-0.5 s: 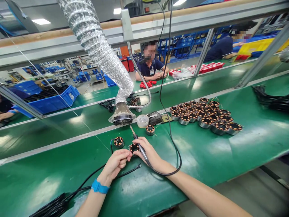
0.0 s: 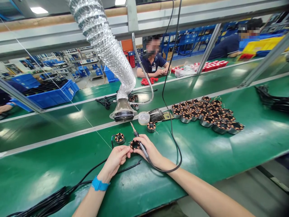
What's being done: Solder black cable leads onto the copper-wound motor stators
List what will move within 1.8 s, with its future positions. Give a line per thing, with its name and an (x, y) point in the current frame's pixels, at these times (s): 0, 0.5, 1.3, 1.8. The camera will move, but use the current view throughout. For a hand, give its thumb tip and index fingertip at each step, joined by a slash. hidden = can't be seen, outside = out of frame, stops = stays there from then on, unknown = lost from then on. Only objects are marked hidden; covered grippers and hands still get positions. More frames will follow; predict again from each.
black cable with stripped leads: (128, 169) (136, 168) (129, 156) (131, 155)
left hand: (131, 147)/(132, 152) (136, 169)/(133, 169) (134, 158)/(128, 157) (135, 157)/(131, 154)
right hand: (135, 150)/(134, 140) (136, 149)/(134, 140) (134, 154)/(131, 147) (135, 151)/(133, 144)

